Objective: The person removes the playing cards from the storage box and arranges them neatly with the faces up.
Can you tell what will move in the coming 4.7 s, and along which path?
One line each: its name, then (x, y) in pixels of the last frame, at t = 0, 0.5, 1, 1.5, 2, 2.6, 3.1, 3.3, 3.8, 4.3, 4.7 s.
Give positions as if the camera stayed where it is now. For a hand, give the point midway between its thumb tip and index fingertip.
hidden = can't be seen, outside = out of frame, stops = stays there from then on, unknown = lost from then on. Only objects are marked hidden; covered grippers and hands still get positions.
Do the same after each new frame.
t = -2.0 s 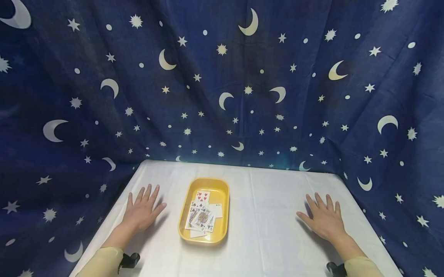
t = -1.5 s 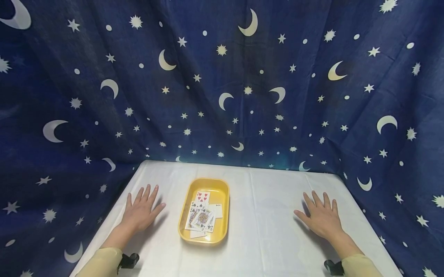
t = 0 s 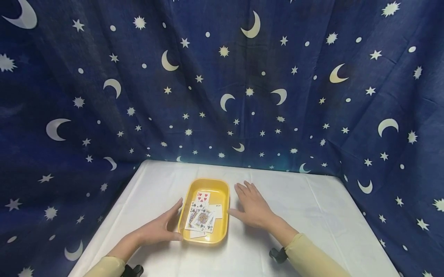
king of spades playing card: (203, 220) (203, 220) (203, 219) (203, 219) (203, 218) (206, 210) (235, 187) (247, 183) (258, 192) (254, 199) (252, 200)
right hand: (233, 198) (209, 220) (206, 224) (206, 223) (206, 222) (209, 212) (237, 188) (250, 184) (262, 193) (259, 200) (257, 202)

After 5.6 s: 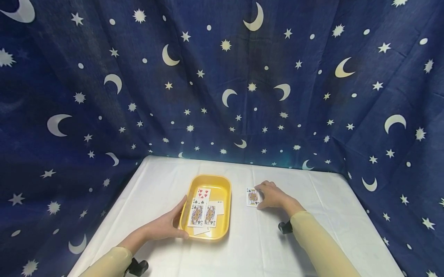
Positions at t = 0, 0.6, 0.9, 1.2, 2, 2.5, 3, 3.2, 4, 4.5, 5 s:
right hand: (257, 199) (257, 199) (258, 200) (258, 199) (258, 192) (241, 182) (212, 199) (207, 206) (200, 218) stops

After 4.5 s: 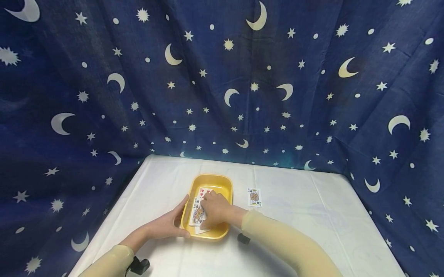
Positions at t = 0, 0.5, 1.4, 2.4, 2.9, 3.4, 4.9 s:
queen of spades playing card: (198, 215) (198, 215) (203, 207) (234, 182) (253, 181) (263, 185) (272, 196)
right hand: (202, 219) (202, 218) (208, 209) (237, 183) (256, 183) (267, 186) (275, 200)

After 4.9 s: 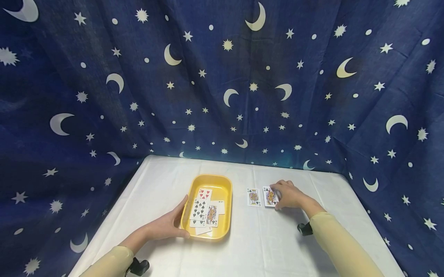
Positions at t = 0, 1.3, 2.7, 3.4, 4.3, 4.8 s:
right hand: (275, 199) (279, 202) (279, 202) (279, 200) (256, 182) (224, 189)

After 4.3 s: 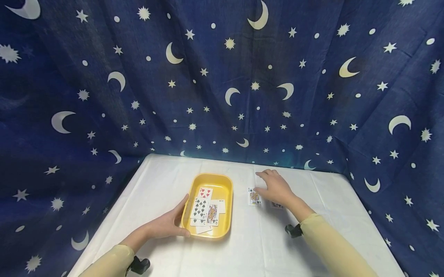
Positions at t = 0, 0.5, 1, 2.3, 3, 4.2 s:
right hand: (257, 182) (225, 189) (211, 199) (203, 211) (203, 211) (207, 207)

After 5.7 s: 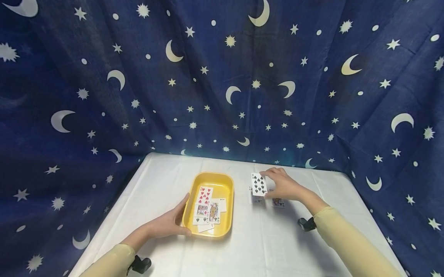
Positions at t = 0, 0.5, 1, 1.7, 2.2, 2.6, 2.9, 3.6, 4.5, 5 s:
ten of spades playing card: (259, 185) (281, 194) (293, 199) (297, 199) (298, 200) (298, 200) (298, 200) (298, 200) (298, 200) (298, 206)
right hand: (264, 186) (285, 196) (299, 202) (303, 202) (304, 202) (304, 203) (304, 202) (305, 202) (302, 192) (266, 181)

